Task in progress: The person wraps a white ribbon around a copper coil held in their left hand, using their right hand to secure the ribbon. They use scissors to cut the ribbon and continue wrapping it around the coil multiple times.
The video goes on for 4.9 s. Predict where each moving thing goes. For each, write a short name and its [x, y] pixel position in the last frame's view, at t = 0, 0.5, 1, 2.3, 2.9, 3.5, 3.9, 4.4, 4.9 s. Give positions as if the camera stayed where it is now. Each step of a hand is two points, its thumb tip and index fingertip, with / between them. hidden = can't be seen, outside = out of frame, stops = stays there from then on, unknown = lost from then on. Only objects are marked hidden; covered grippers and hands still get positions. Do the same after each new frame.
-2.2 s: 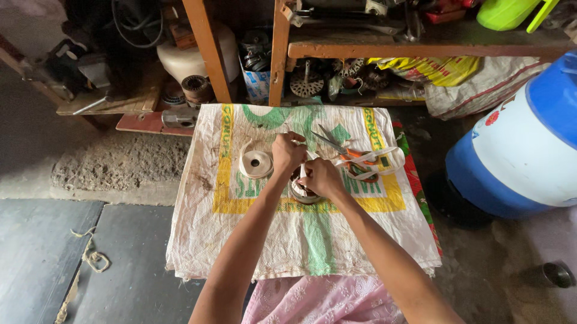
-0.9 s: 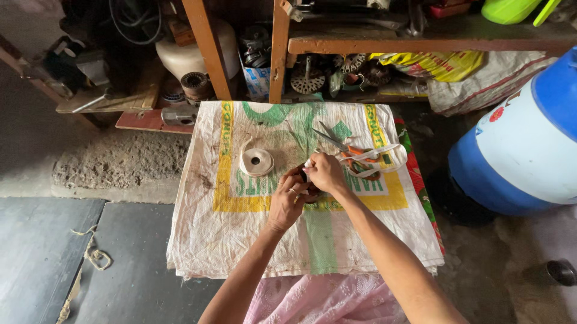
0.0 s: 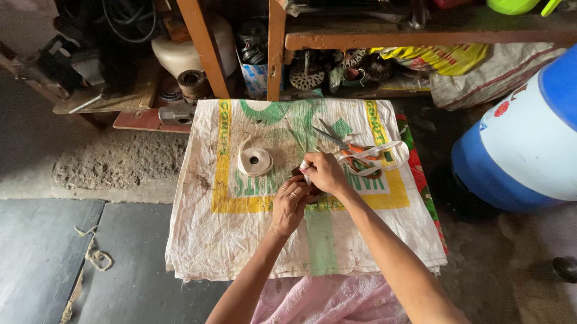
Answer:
left hand: [308, 196]/[309, 189] [310, 196]/[308, 190] [311, 198]/[309, 190] [306, 196]/[307, 190] [309, 194]/[300, 173] [311, 186]/[308, 179] [312, 184]/[306, 183] [310, 178]/[305, 169] [310, 180]/[302, 180]
right hand: [302, 167]/[306, 167] [302, 166]/[308, 167] [301, 168]/[303, 167] [300, 165]/[305, 165] [301, 167]/[304, 167] [309, 177]/[308, 174] [310, 177]/[309, 173] [341, 177]/[342, 176] [332, 183]/[337, 184]

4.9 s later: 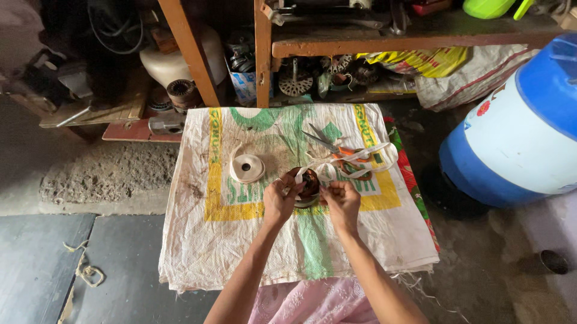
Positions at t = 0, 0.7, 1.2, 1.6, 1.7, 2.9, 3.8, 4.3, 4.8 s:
right hand: [324, 186]/[329, 186] [320, 185]/[319, 184] [321, 183]/[319, 181] [317, 196]/[317, 179] [318, 195]/[317, 177] [325, 188]/[319, 186] [323, 192]/[321, 179] [314, 195]/[317, 172] [313, 191]/[319, 174]

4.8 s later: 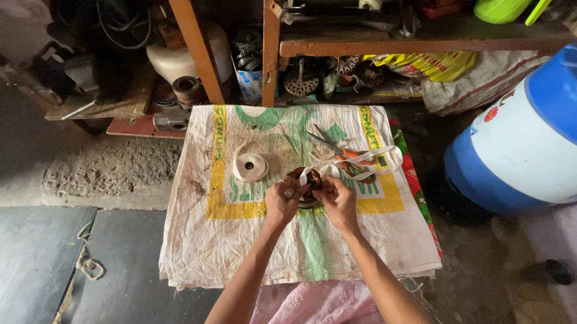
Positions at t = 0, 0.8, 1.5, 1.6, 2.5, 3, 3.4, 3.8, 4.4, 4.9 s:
right hand: [316, 193]/[322, 176] [318, 193]/[323, 178] [320, 194]/[320, 180] [322, 193]/[321, 180] [331, 188]/[321, 188] [329, 192]/[321, 188] [327, 188]/[318, 184] [326, 192]/[319, 184] [324, 190]/[319, 186] [330, 188]/[321, 184]

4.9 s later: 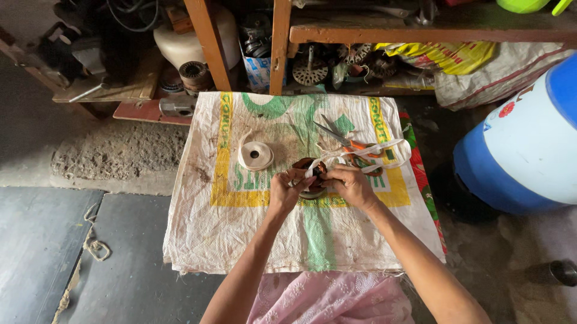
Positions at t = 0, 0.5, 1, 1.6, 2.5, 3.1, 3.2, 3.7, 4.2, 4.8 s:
white ribbon strip: [353, 154] [354, 154] [346, 155] [326, 191] [321, 217] [322, 212] [322, 219] [317, 204] [319, 203] [318, 213]
left hand: [312, 180]/[309, 174] [315, 194]/[313, 191] [319, 220]/[320, 218] [338, 259]/[332, 231] [328, 234]/[315, 229] [316, 197]/[317, 204] [318, 202]/[315, 207] [323, 210]/[316, 215] [324, 210]/[320, 216] [302, 195]/[300, 170]
right hand: [336, 181]/[326, 176] [327, 184]/[323, 177] [329, 183]/[326, 177] [331, 182]/[326, 176] [334, 183]/[326, 176] [332, 183]/[326, 177] [333, 184]/[329, 178] [324, 190]/[316, 180] [311, 190]/[309, 185] [312, 173]/[308, 169]

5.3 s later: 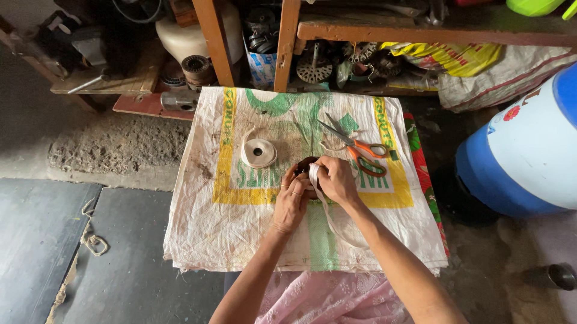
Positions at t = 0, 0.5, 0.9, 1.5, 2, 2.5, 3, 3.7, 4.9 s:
white ribbon strip: [325, 209] [326, 206] [324, 205] [324, 206] [308, 207] [307, 209] [340, 226] [341, 220] [328, 222]
right hand: [318, 166]/[316, 166] [319, 161]/[318, 164] [319, 159]/[321, 165] [312, 166]/[311, 171] [310, 212]/[306, 205] [334, 205]/[326, 199] [368, 189]/[368, 187] [361, 183]/[359, 186] [346, 207]/[345, 206]

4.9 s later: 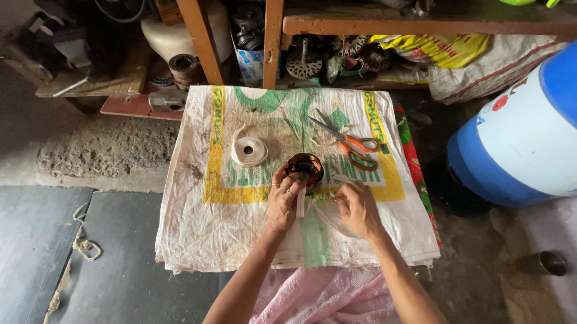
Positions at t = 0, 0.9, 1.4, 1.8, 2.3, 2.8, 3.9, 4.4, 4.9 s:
white ribbon strip: [323, 216] [302, 205] [303, 205] [303, 203] [301, 203] [301, 202] [317, 159] [315, 200] [307, 166]
right hand: [340, 201]/[340, 199] [318, 201]/[322, 203] [318, 198]/[321, 199] [314, 194]/[315, 192] [310, 187]/[306, 168] [312, 188]/[304, 173] [357, 91]/[362, 92] [313, 170]/[306, 158] [311, 129]/[311, 133]

